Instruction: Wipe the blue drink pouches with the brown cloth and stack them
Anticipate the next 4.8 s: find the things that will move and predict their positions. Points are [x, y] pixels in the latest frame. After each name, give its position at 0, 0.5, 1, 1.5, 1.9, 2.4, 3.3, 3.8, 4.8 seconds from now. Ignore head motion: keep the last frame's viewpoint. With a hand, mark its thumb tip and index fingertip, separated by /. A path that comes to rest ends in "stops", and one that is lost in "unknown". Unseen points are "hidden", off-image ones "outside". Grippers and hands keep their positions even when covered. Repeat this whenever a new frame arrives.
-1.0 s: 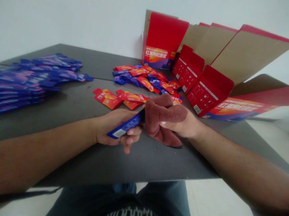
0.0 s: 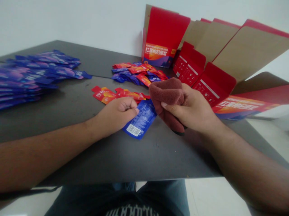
brown cloth: [167, 101] [155, 110] [155, 108] [149, 115] [149, 116] [149, 116] [146, 125] [149, 117] [151, 113]
blue drink pouch: [141, 119] [141, 121] [141, 120] [140, 111] [141, 105] [140, 103] [139, 106] [136, 125] [137, 122]
left hand: [138, 110]/[134, 115] [139, 112]/[134, 115] [140, 110]/[134, 113] [139, 109]/[135, 109] [138, 107]/[134, 108] [138, 106]/[132, 107] [137, 104]/[132, 106] [140, 112]/[134, 115] [138, 111]/[133, 113]
right hand: [161, 104]/[162, 98] [162, 114]/[162, 112] [161, 113]/[161, 111] [156, 118]/[155, 114] [154, 119]/[152, 114] [156, 119]/[153, 115] [154, 124]/[151, 121] [157, 117]/[157, 115] [158, 118]/[158, 114]

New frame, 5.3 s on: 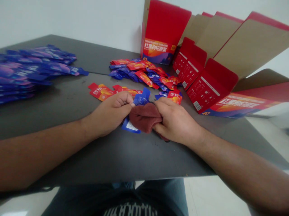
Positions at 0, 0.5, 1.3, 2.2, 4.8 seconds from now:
brown cloth: [145, 118] [146, 118] [152, 107] hidden [161, 105]
blue drink pouch: [138, 103] [138, 104] [136, 116] [137, 118] outside
left hand: [134, 106]/[131, 108] [134, 105]/[130, 108] [134, 106]/[131, 108] [136, 109]/[132, 112] outside
right hand: [153, 120]/[151, 116] [153, 121]/[152, 118] [157, 114]/[156, 109] unknown

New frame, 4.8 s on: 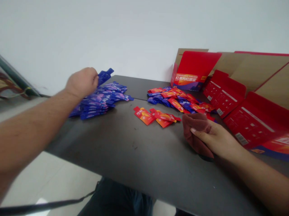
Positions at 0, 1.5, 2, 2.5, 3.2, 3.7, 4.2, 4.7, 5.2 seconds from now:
brown cloth: [197, 133] [234, 115] [244, 115] [247, 116] [230, 132] [196, 145] [198, 140] [193, 130] [185, 144]
blue drink pouch: hidden [195, 122] [195, 122] [197, 122] [180, 123] [175, 138] [179, 131] [183, 141] [184, 127]
left hand: [100, 78]/[98, 79] [174, 118]/[175, 117] [200, 126]/[194, 122] [202, 126]/[196, 125] [185, 108]/[189, 102] [183, 120]/[180, 117] [179, 122]/[176, 126] [182, 129]/[178, 130] [186, 130]/[179, 131]
right hand: [189, 130]/[190, 133] [240, 105]/[226, 103] [252, 105]/[240, 103] [255, 106]/[241, 105] [228, 128]/[215, 122] [191, 144]/[184, 137] [192, 131]/[184, 129] [198, 136]/[197, 132] [196, 141]/[194, 140]

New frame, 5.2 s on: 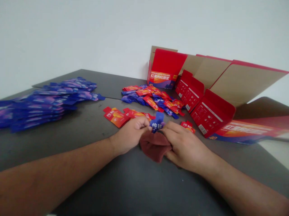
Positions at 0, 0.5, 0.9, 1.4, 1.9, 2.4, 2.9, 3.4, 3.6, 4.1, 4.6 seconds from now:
brown cloth: [155, 145] [160, 133] [162, 131] [158, 136] [156, 142] [161, 131] [159, 136] [158, 138] [161, 131] [158, 140] [157, 146]
blue drink pouch: [156, 126] [153, 142] [154, 141] [151, 142] [154, 125] [152, 140] [150, 142] [155, 124] [151, 141] [155, 124] [155, 126]
right hand: [165, 140]/[164, 139] [167, 137]/[166, 135] [168, 136]/[168, 134] [166, 138]/[165, 137] [166, 140]/[165, 139] [168, 135]/[167, 133] [168, 138]/[166, 136] [168, 139]/[167, 137] [169, 137]/[168, 134] [167, 142]/[165, 139] [168, 144]/[164, 141]

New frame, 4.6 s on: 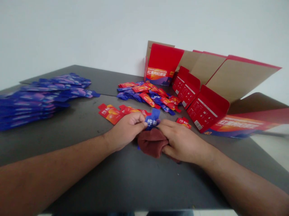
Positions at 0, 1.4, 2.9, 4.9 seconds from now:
brown cloth: [152, 142] [164, 120] [148, 154] hidden
blue drink pouch: [151, 122] [150, 140] [149, 126] [149, 138]
right hand: [164, 140]/[160, 137] [165, 126]/[161, 118] [157, 149]/[152, 142] unknown

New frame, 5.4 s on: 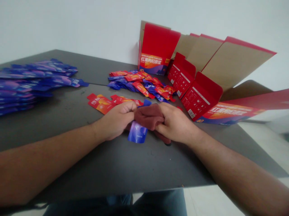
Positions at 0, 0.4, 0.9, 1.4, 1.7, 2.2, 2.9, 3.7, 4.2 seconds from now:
brown cloth: [149, 117] [148, 121] [149, 118] [155, 109] [141, 139] [155, 109] [142, 141] [142, 142] [149, 119]
blue drink pouch: [139, 129] [138, 130] [139, 129] [140, 127] [141, 114] [140, 127] [141, 116] [140, 118] [138, 130]
right hand: [156, 122]/[151, 115] [156, 125]/[152, 119] [157, 121]/[153, 114] [158, 117]/[154, 109] [151, 138]/[147, 134] [159, 117]/[156, 110] [152, 138]/[147, 134] [152, 139]/[148, 136] [156, 125]/[152, 119]

